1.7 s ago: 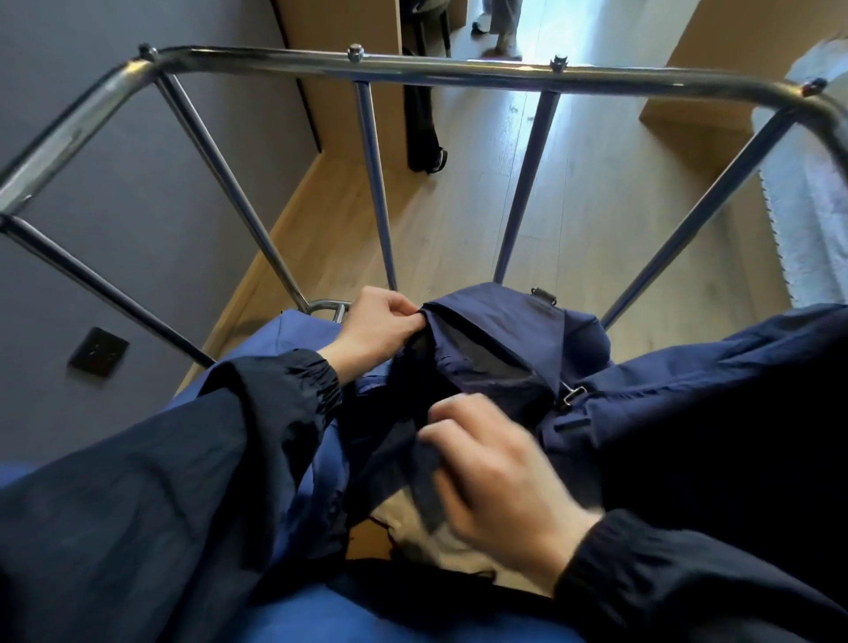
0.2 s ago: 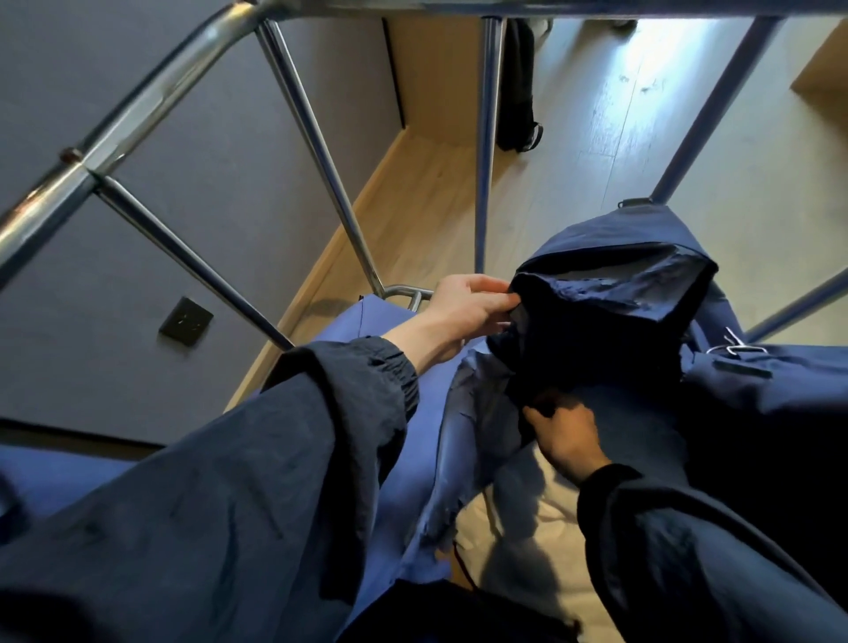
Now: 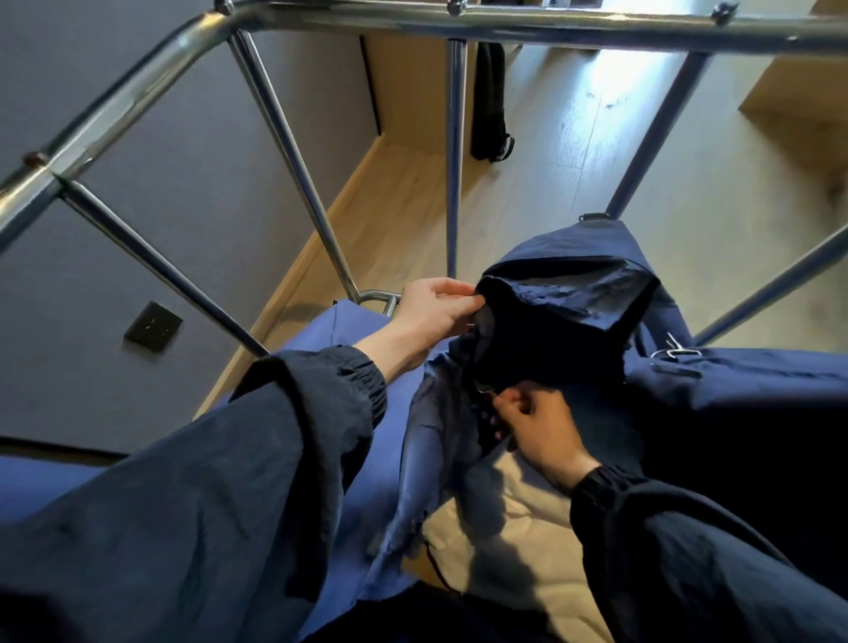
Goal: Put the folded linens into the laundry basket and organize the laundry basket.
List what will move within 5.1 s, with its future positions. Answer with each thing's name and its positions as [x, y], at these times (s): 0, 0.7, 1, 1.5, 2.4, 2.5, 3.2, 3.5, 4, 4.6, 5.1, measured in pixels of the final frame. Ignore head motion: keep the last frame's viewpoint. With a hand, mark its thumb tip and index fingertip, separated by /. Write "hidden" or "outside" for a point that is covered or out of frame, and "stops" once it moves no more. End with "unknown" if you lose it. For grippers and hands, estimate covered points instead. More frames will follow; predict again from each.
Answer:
navy fabric laundry cart liner: [543, 371] [756, 504] hidden outside outside outside outside outside outside outside outside
left hand: [482, 301]/[478, 299] [603, 595]/[638, 514] unknown
right hand: [498, 402]/[496, 413] [663, 616]/outside unknown

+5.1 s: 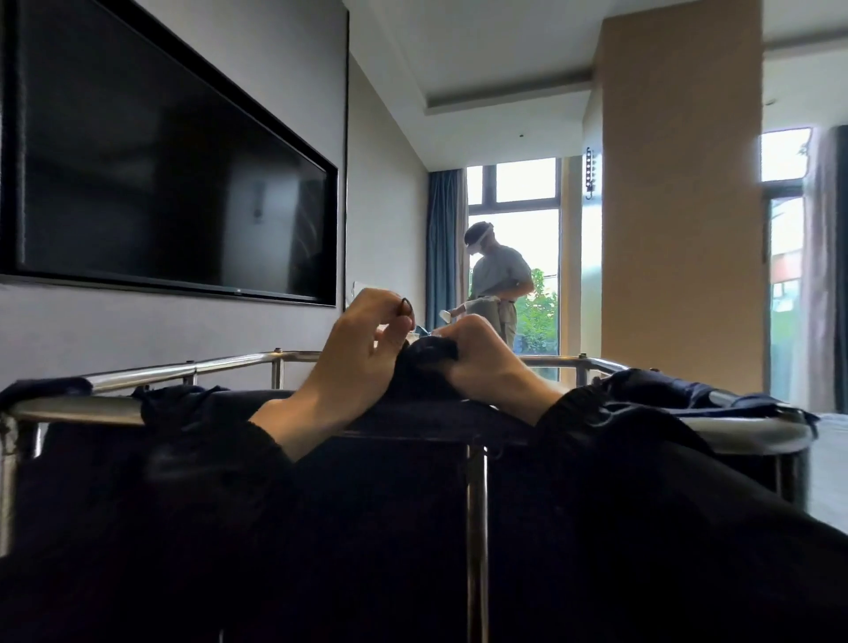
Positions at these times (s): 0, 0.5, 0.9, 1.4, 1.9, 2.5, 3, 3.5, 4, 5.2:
navy fabric laundry cart liner: [417, 517] [421, 556] [441, 592] [450, 594] [451, 598] [450, 588] [450, 590] [451, 593] [453, 586] [438, 574]
left hand: [408, 316]/[413, 327] [464, 423]/[472, 418] [477, 474]/[469, 474] [476, 468]/[476, 454] [481, 467]/[484, 467] [481, 474]/[482, 471] [474, 464]/[460, 480] [477, 481]/[484, 485] [485, 468]/[478, 482] [416, 387]/[410, 397]
right hand: [414, 355]/[430, 376] [440, 370]/[430, 381] [456, 370]/[435, 380] [456, 373]/[438, 385] [458, 370]/[446, 385] [461, 375]/[450, 390] [464, 376]/[444, 397] [457, 376]/[442, 391] [454, 376]/[440, 395] [447, 382]/[449, 403]

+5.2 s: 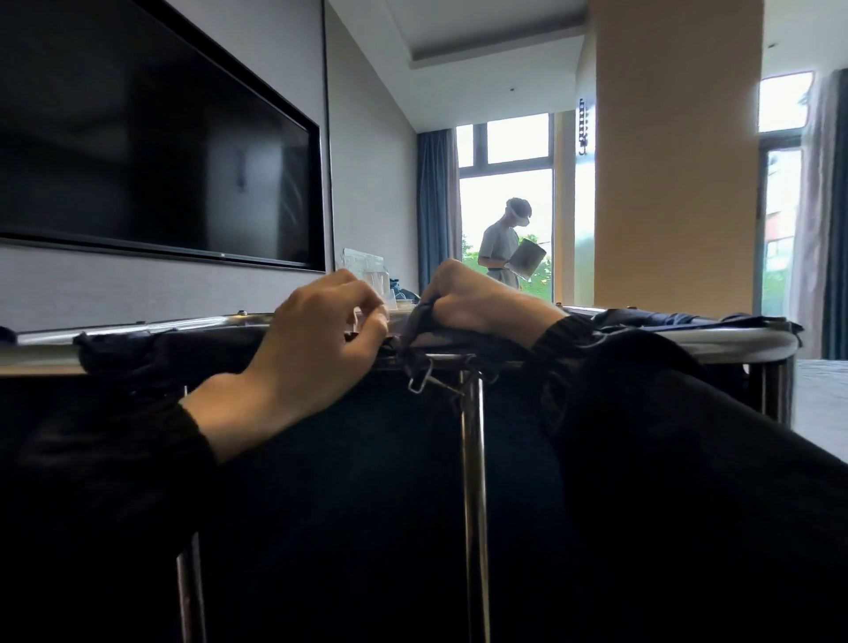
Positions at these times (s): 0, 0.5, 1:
navy fabric laundry cart liner: [417, 491] [398, 495] [373, 477]
left hand: [387, 307]/[383, 320] [381, 309]/[349, 355] [375, 319]/[362, 362]
right hand: [425, 314]/[428, 334] [423, 326]/[430, 342] [402, 332]/[417, 361]

